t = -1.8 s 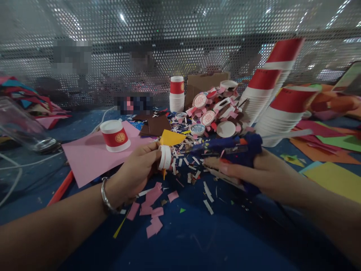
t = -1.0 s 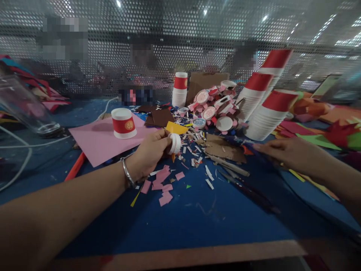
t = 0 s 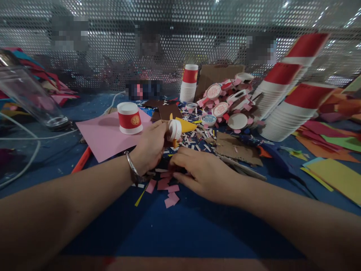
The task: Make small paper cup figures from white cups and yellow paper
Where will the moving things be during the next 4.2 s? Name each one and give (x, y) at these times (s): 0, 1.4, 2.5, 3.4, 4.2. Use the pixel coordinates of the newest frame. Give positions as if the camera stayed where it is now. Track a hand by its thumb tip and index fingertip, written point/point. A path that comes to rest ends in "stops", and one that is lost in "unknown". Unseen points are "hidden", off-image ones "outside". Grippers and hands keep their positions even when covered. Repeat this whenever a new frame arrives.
white cup-base figure with yellow tabs: (175, 129) (177, 136) (177, 133) (182, 141) (183, 143)
small pink paper piece: (168, 174) (190, 156) (196, 144) (194, 148) (195, 149)
left hand: (172, 128)/(177, 127) (176, 131)/(183, 131) (174, 131)/(180, 130) (182, 135)/(180, 135) (184, 135)/(184, 135)
right hand: (175, 172)/(173, 173) (196, 158)/(194, 158) (198, 148)/(196, 146) (193, 149)/(195, 150) (189, 152)/(196, 150)

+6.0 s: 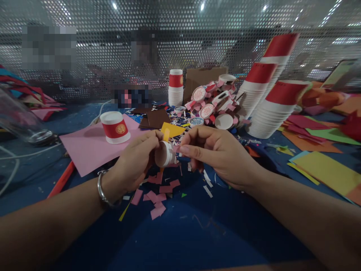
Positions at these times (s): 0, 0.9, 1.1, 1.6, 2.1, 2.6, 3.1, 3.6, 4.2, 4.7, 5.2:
white cup-base figure with yellow tabs: (165, 154) (168, 158) (168, 158) (169, 159) (170, 158) (170, 159) (170, 159) (170, 159) (176, 143) (176, 132) (162, 129)
left hand: (162, 149)/(162, 143) (165, 153)/(170, 148) (166, 152)/(170, 148) (167, 154)/(170, 149) (169, 151)/(171, 148) (167, 153)/(170, 147) (171, 151)/(171, 147) (170, 150)/(173, 136) (180, 150)/(182, 142) (175, 136)/(176, 132) (160, 130)/(159, 129)
right hand: (176, 152)/(183, 148) (172, 157)/(181, 155) (172, 159)/(180, 156) (172, 158)/(179, 158) (172, 153)/(181, 158) (171, 155)/(181, 161) (173, 149)/(182, 160) (173, 152)/(182, 161) (183, 135)/(188, 143) (187, 128)/(190, 139) (212, 130)/(216, 133)

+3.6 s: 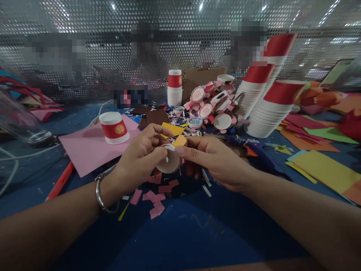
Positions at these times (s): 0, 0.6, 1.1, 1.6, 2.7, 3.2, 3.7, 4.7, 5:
blue hot glue gun: (258, 151) (258, 151) (258, 151) hidden (279, 151) (280, 150) (281, 149) (248, 141) (248, 139)
white cup-base figure with yellow tabs: (169, 159) (175, 143) (174, 132) (160, 129) (176, 150) (179, 154) (176, 154) (172, 151) (173, 150)
left hand: (169, 150)/(172, 136) (179, 150)/(181, 142) (173, 137)/(175, 132) (158, 130)/(158, 129) (175, 153)/(175, 141) (178, 158)/(177, 150) (176, 160)/(176, 152) (167, 155)/(169, 150) (168, 155)/(169, 149)
right hand: (172, 152)/(181, 161) (182, 135)/(187, 143) (185, 128)/(189, 139) (211, 130)/(215, 133) (263, 145)/(274, 143) unknown

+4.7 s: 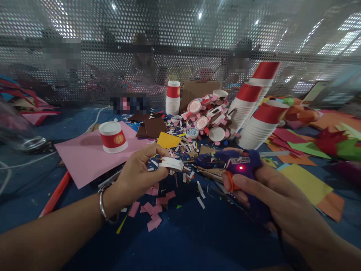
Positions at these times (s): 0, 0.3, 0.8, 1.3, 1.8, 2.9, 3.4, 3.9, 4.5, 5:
blue hot glue gun: (240, 166) (240, 164) (239, 167) (240, 168) (240, 168) (238, 170) (237, 173) (237, 175) (238, 175) (261, 161)
left hand: (167, 168)/(168, 164) (167, 168)/(169, 163) (168, 169)/(170, 164) (170, 168)/(171, 164) (171, 169)/(171, 164) (165, 174)/(174, 170) (165, 173)/(175, 172) (165, 174)/(174, 173) (165, 174)/(174, 172) (167, 169)/(172, 164)
right hand: (231, 173)/(229, 176) (231, 175)/(235, 191) (229, 178)/(232, 196) (229, 177)/(234, 201) (228, 176)/(234, 201) (226, 181)/(228, 199) (226, 184)/(230, 202) (226, 187)/(218, 164) (226, 188)/(219, 164) (245, 164)/(252, 183)

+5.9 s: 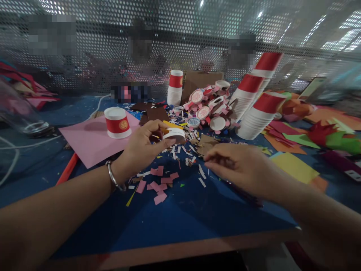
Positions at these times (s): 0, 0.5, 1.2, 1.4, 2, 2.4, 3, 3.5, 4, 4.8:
white cup-base figure with yellow tabs: (174, 135) (169, 132) (172, 143) (176, 149) (177, 152) (178, 153) (179, 153) (163, 132) (171, 138) (173, 148)
small pink paper piece: (174, 175) (175, 177) (191, 152) (190, 153) (189, 155) (190, 155) (188, 155) (173, 130) (182, 137) hidden
small pink paper piece: (166, 181) (166, 181) (166, 181) (166, 181) (166, 181) (166, 181) (166, 181) (166, 181) (166, 180) (187, 158)
left hand: (175, 139)/(171, 134) (171, 137)/(167, 130) (172, 144)/(177, 140) (174, 150)/(180, 144) (176, 154)/(180, 149) (179, 153)/(181, 150) (179, 155)/(182, 150) (159, 132)/(157, 134) (168, 139)/(167, 138) (172, 146)/(177, 144)
right hand: (207, 163)/(207, 164) (178, 175)/(178, 176) (196, 153)/(194, 154) (195, 155)/(193, 155) (194, 158)/(193, 158) (194, 157)/(193, 156) (191, 159)/(191, 156) (185, 162)/(184, 161) (172, 180)/(171, 177) (194, 161)/(192, 159)

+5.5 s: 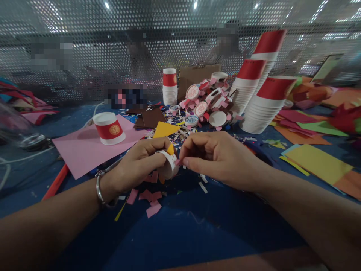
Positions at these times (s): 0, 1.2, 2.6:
left hand: (169, 162)/(173, 162) (171, 166)/(171, 168) (171, 172)/(171, 172)
right hand: (184, 163)/(182, 164) (180, 169)/(182, 168) (176, 176)/(181, 171)

